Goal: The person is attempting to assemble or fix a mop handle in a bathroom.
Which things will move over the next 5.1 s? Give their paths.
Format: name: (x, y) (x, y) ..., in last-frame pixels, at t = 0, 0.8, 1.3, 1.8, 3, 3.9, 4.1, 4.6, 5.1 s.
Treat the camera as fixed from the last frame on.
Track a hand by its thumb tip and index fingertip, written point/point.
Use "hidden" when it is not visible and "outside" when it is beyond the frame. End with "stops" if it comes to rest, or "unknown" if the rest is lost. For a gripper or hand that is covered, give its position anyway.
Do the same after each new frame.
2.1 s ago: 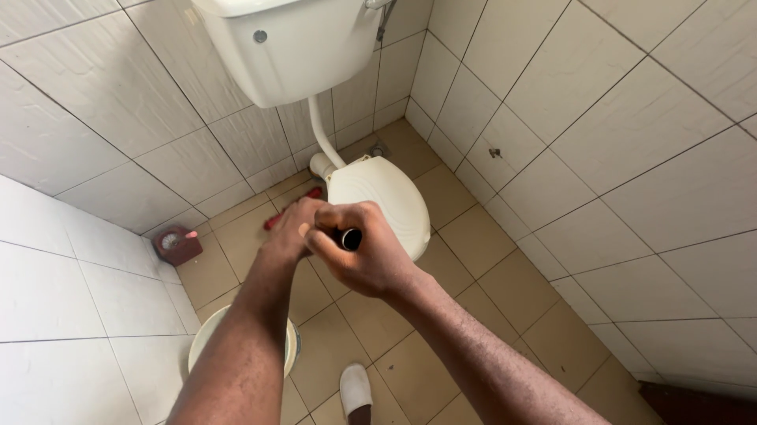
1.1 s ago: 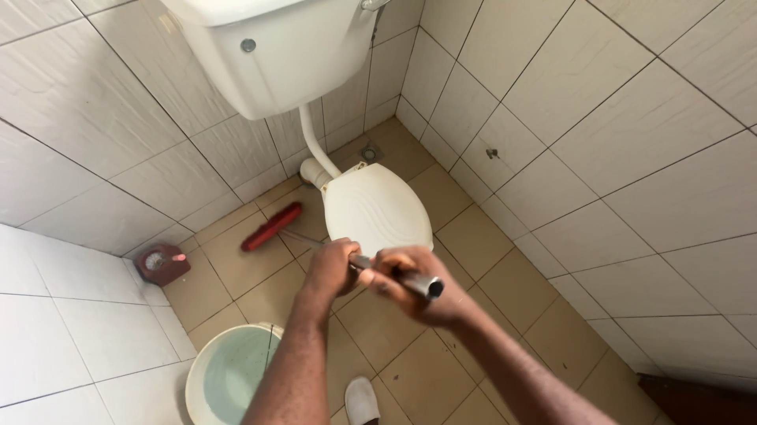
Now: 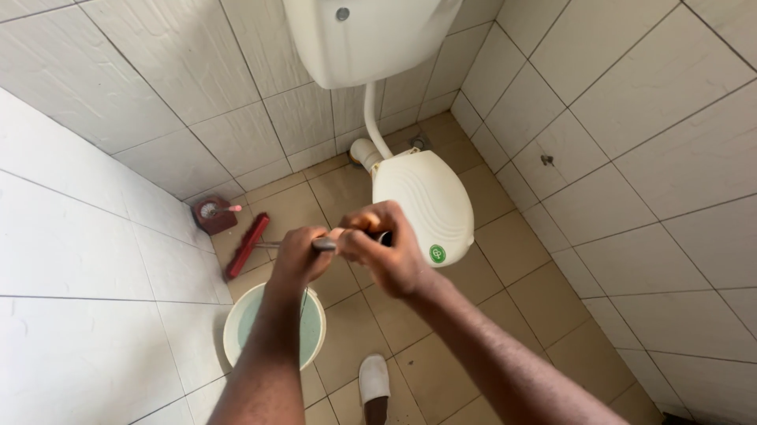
red broom with metal handle: (319, 244) (329, 215) (379, 227) (403, 206) (535, 356) (504, 343) (538, 339) (597, 321) (588, 353)
left hand: (336, 241)/(328, 243) (340, 216)/(343, 221) (387, 236)/(389, 231) (394, 215)/(411, 217) (495, 342)/(488, 333) (464, 330)/(468, 318) (496, 335)/(490, 324) (548, 300)/(534, 308) (555, 339)/(540, 319)
right hand: (345, 234)/(354, 233) (363, 176)/(372, 214) (423, 190)/(456, 228) (445, 155)/(469, 198) (648, 424)/(678, 423) (597, 376)/(597, 406) (664, 367)/(677, 407) outside (723, 385)/(733, 416)

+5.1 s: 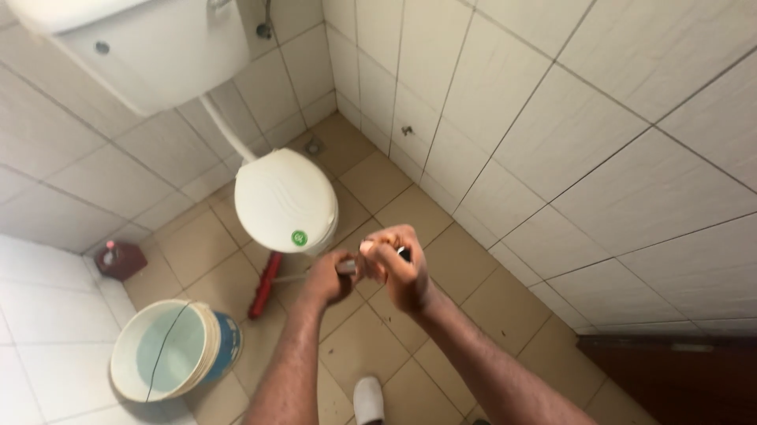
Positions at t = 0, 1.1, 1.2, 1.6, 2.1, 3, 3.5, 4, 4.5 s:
red broom with metal handle: (343, 268) (471, 267) (448, 272) (464, 262) (411, 242) (359, 322) (449, 340) outside (331, 380)
left hand: (362, 272)/(353, 259) (441, 265)/(447, 263) (423, 277)/(425, 276) (443, 270)/(450, 274) (428, 233)/(422, 237) (364, 307)/(363, 310) (434, 316)/(433, 322) (333, 397)/(326, 384) (341, 357)/(342, 352)
right hand: (367, 250)/(386, 275) (550, 246)/(555, 276) (511, 248)/(523, 275) (524, 222)/(553, 249) (409, 197)/(448, 216) (370, 318)/(420, 321) (500, 342)/(547, 351) outside (345, 383)/(392, 382)

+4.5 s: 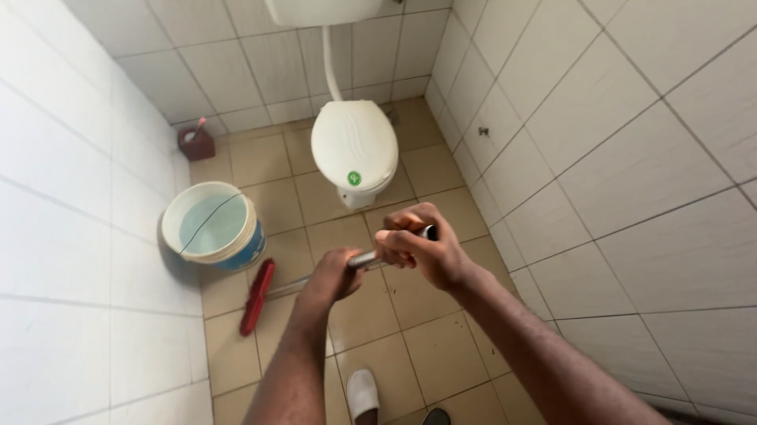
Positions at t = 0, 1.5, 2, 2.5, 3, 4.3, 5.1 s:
red broom with metal handle: (356, 261) (446, 290) (420, 300) (362, 299) (392, 235) (291, 234) (314, 235)
left hand: (361, 266)/(363, 262) (430, 293)/(439, 295) (410, 298)/(410, 301) (361, 301)/(364, 300) (392, 237)/(396, 249) (307, 233)/(313, 241) (329, 240)/(334, 240)
right hand: (383, 234)/(417, 250) (518, 255)/(546, 287) (476, 259)/(493, 292) (397, 255)/(426, 280) (415, 157)/(463, 185) (268, 159)/(309, 191) (321, 155)/(343, 182)

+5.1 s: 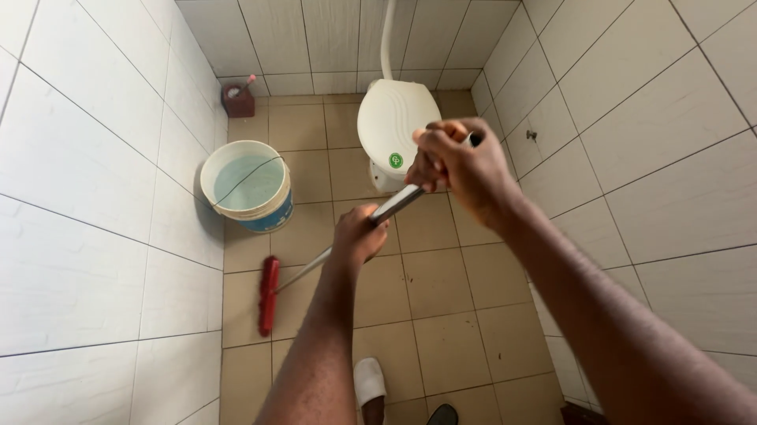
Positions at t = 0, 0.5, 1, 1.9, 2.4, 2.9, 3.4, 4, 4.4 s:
red broom with metal handle: (377, 216) (335, 249) (370, 300) (345, 380) (342, 366) (399, 321) (353, 318) (461, 297) (444, 298)
left hand: (380, 223)/(383, 224) (336, 239)/(339, 246) (363, 288)/(359, 276) (345, 331)/(347, 318) (344, 347)/(350, 327) (392, 298)/(408, 286) (351, 308)/(356, 301) (443, 284)/(456, 280) (427, 281)/(439, 279)
right hand: (419, 137)/(440, 168) (346, 164)/(391, 201) (410, 276)/(444, 305) (435, 347)/(428, 385) (377, 322)/(413, 358) (430, 254)/(490, 295) (391, 272)/(424, 311) (537, 231)/(586, 273) (525, 248)/(563, 299)

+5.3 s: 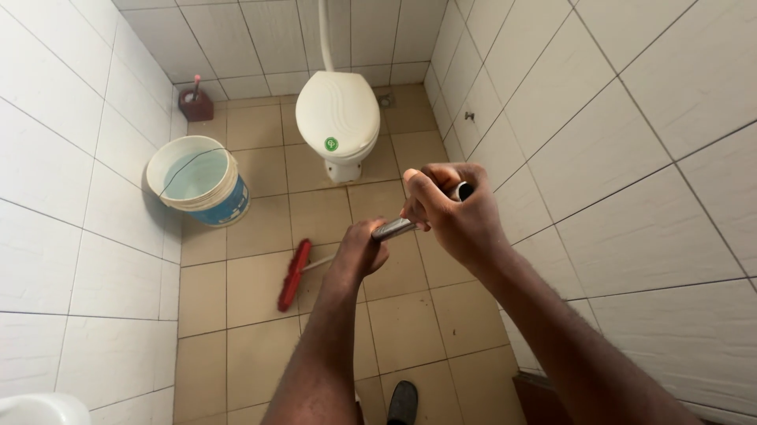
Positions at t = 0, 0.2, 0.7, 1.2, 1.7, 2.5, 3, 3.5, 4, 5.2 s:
red broom with metal handle: (380, 234) (385, 228) (276, 201) (312, 208) (318, 171) (312, 234) (393, 236) (334, 219) (436, 211) (527, 288)
left hand: (378, 238)/(390, 228) (381, 231)/(391, 229) (289, 214)/(308, 213) (324, 216)/(333, 212) (339, 178)/(339, 188) (320, 241)/(330, 238) (389, 243)/(400, 234) (333, 226)/(340, 218) (429, 228)/(443, 227) (504, 298)/(513, 297)
right hand: (409, 174)/(436, 213) (401, 166)/(439, 202) (263, 160)/(292, 193) (343, 165)/(348, 196) (323, 105)/(339, 132) (329, 214)/(350, 229) (420, 214)/(447, 247) (343, 223)/(358, 242) (491, 194)/(480, 204) (600, 292)/(591, 329)

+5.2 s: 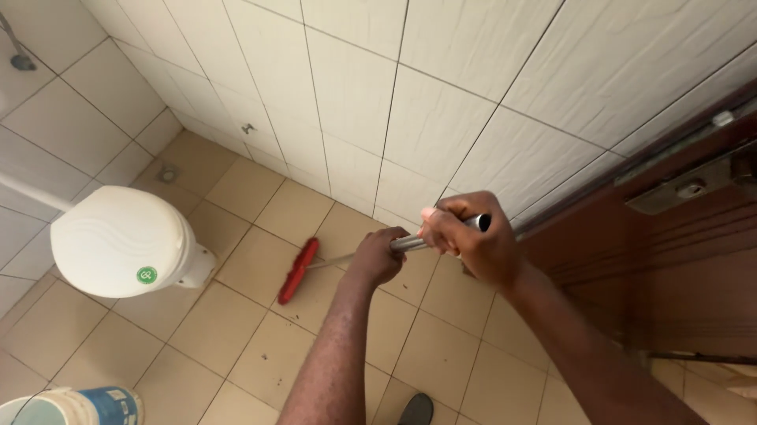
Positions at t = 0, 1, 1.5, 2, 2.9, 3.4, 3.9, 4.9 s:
red broom with metal handle: (399, 244) (432, 243) (409, 217) (310, 255) (304, 235) (234, 319) (363, 329) (228, 412)
left hand: (400, 254)/(404, 246) (426, 247)/(428, 232) (409, 220)/(423, 224) (312, 259)/(323, 255) (338, 236)/(338, 229) (260, 318)/(265, 302) (358, 323)/(372, 307) (240, 383)/(251, 373)
right hand: (430, 215)/(450, 249) (469, 222)/(475, 253) (413, 181)/(438, 221) (308, 254)/(338, 278) (248, 192)/(296, 223) (211, 351)/(249, 354) (389, 341)/(428, 354) outside

